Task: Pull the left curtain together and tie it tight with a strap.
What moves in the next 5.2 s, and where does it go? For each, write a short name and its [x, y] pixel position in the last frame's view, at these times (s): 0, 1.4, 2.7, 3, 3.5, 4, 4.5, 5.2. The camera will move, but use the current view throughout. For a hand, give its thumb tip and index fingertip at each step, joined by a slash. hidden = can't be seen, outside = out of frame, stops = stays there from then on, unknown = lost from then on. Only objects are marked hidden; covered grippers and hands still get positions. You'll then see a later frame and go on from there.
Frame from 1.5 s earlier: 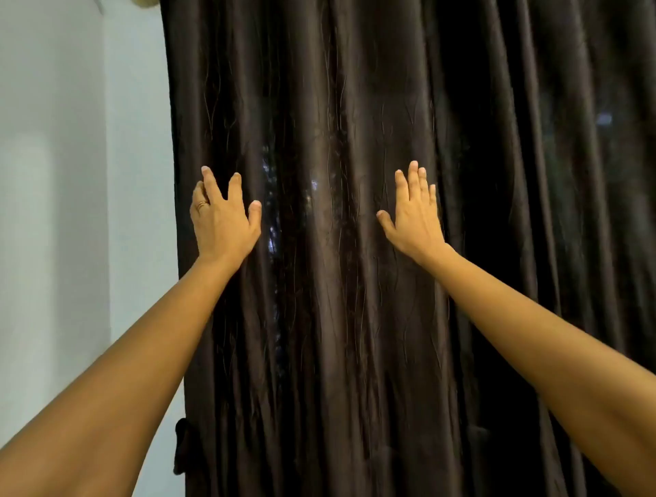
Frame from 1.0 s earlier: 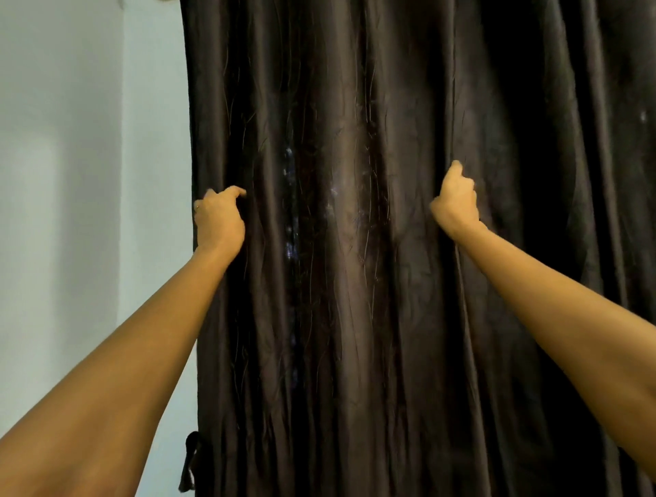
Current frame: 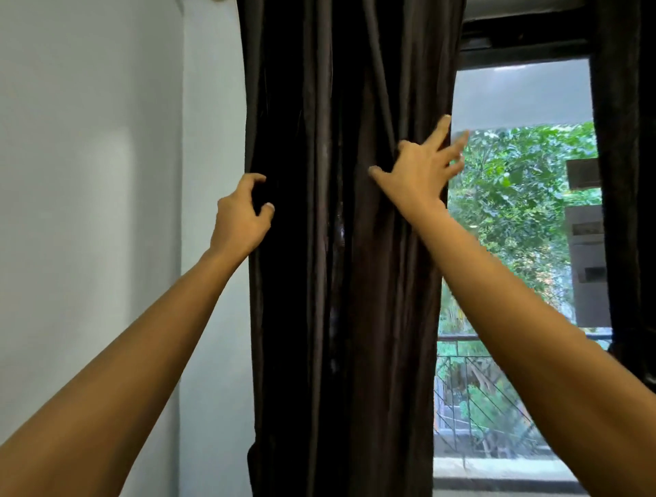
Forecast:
dark brown curtain: [343, 246] [366, 332] [350, 376] [349, 373] [346, 378] [344, 372] [344, 375] [348, 387]
left hand: [270, 201]/[263, 175] [318, 291]/[317, 265] [338, 456]/[341, 439] [349, 467]/[342, 440] [357, 475]/[346, 453] [357, 474]/[355, 461] [356, 470]/[353, 456] [365, 473]/[359, 457]
right hand: [374, 171]/[399, 160] [391, 288]/[389, 278] [387, 472]/[376, 450] [375, 482]/[362, 471] [365, 495]/[354, 485] outside/[350, 490] outside/[356, 496] outside

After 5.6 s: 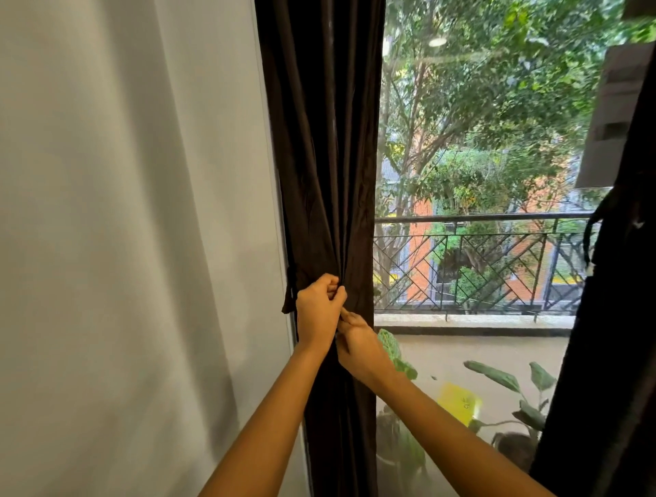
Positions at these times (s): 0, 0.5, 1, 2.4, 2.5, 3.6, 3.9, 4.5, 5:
dark brown curtain: [330, 236] [340, 234] [339, 235] [343, 232] [342, 231] [341, 239] stops
left hand: [340, 285]/[336, 276] [343, 290]/[343, 289] [342, 293]/[340, 290] [313, 275]/[300, 266] [314, 279]/[303, 269] [339, 286]/[330, 276] stops
right hand: [339, 334]/[329, 316] [347, 297]/[348, 283] [342, 289]/[343, 286] [349, 294]/[351, 281] [349, 295]/[348, 276] [341, 302]/[335, 295] [351, 301]/[345, 292] [359, 293]/[363, 283] [342, 295]/[341, 283]

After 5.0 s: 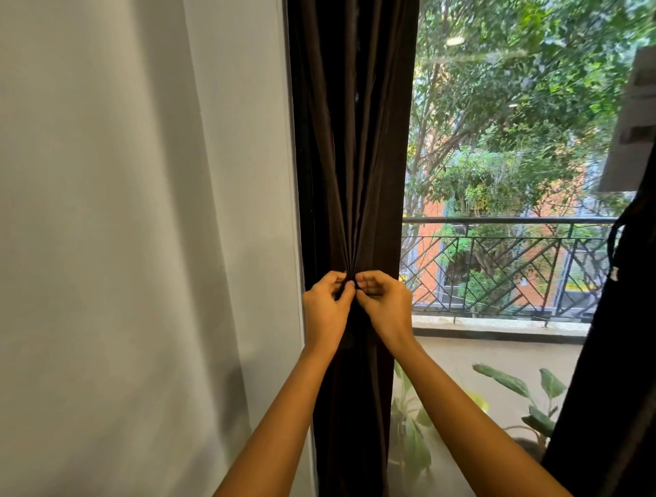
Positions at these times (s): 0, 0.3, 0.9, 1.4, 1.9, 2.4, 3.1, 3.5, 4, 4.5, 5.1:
dark brown curtain: [354, 236] [356, 233] [351, 233] [350, 233] [352, 230] [356, 227] [357, 226] [356, 225] [358, 226] [359, 220] [359, 218]
dark brown fabric strap: hidden hidden [373, 287] [376, 286] [358, 278] [359, 272] stops
left hand: [350, 281]/[348, 274] [327, 274]/[353, 272] [349, 283]/[351, 282] [345, 273]/[354, 304] [354, 288]/[358, 283] [356, 266]/[360, 270] [353, 265]/[351, 262] [350, 262]/[354, 268] [351, 260]/[355, 266] [351, 259]/[357, 266] [350, 262]/[353, 271]
right hand: [357, 291]/[356, 279] [349, 306]/[357, 281] [353, 286]/[352, 282] [361, 279]/[360, 278] [362, 274]/[360, 276] [371, 270]/[370, 274] [361, 272]/[365, 272] [367, 266]/[367, 268] stops

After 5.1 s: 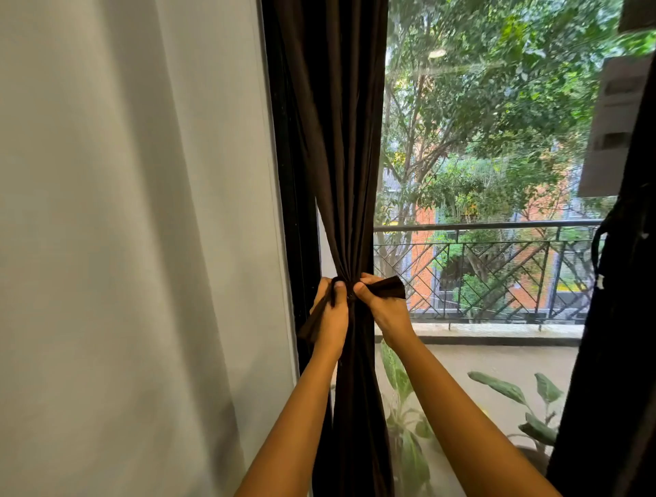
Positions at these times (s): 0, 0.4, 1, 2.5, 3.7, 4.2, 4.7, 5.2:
dark brown fabric strap: [351, 288] [351, 290] [352, 288] [361, 289] [357, 301] [355, 298] [357, 297] [363, 305]
left hand: [340, 282]/[344, 291] [341, 281]/[343, 278] [346, 282]/[351, 284] [375, 304]/[382, 297] [357, 288]/[356, 294] [353, 294]/[352, 301] [359, 301]/[359, 311] [368, 276]/[355, 286]
right hand: [354, 285]/[357, 282] [359, 287]/[364, 282] [363, 288]/[368, 285] [365, 285]/[382, 292] [359, 313]/[361, 308] [363, 293]/[361, 292] [355, 275]/[346, 289] [365, 287]/[348, 288]

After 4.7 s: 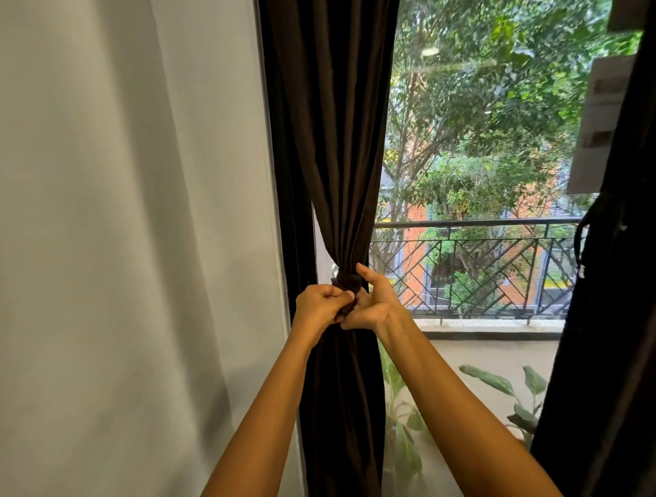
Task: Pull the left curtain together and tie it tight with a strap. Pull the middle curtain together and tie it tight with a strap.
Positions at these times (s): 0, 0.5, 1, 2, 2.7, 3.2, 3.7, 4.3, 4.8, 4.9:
dark brown curtain: [346, 236] [347, 236] [350, 227] [348, 233] [344, 225] [356, 216] stops
dark brown fabric strap: [350, 289] [356, 297] [361, 290] [363, 303] [353, 299] [358, 270] stops
left hand: [352, 292]/[351, 302] [360, 268]/[347, 278] [357, 269]/[360, 273] [350, 267]/[352, 270] [333, 274]/[345, 271] [411, 279]/[409, 277] [631, 234]/[617, 235] outside outside outside
right hand: [348, 268]/[338, 280] [357, 279]/[341, 280] [351, 310]/[354, 301] [360, 316]/[370, 310] [350, 325]/[360, 321] [432, 301]/[438, 291] outside outside outside outside

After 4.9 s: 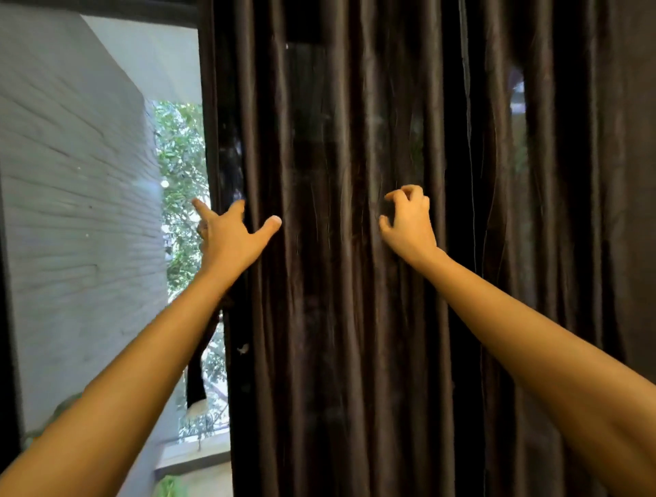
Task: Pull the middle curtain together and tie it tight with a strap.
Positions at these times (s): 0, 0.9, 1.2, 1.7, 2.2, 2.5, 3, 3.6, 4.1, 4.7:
dark brown curtain: [343, 246] [336, 161] [256, 169] [301, 189] [203, 205] [181, 234] [261, 275] [264, 304] [280, 301] [275, 308]
dark fabric strap with white tips: [198, 369] [198, 369] [198, 369] [198, 369] [198, 369] [198, 369] [198, 369] [198, 369] [260, 348] [246, 347]
left hand: [277, 219]/[244, 201] [223, 125]/[213, 145] [174, 120]/[169, 124] [207, 147]/[203, 144] [167, 161]/[174, 158] [158, 177]/[162, 176] [231, 253]/[212, 275] [259, 297]/[253, 306] [251, 281]/[244, 319] [258, 313]/[267, 288]
right hand: [383, 215]/[390, 198] [352, 114]/[344, 100] [195, 73]/[191, 73] [328, 138]/[352, 129] [204, 124]/[208, 119] [212, 134]/[212, 131] [293, 240]/[290, 228] [272, 308]/[274, 300] [292, 311]/[288, 316] [292, 310]/[296, 317]

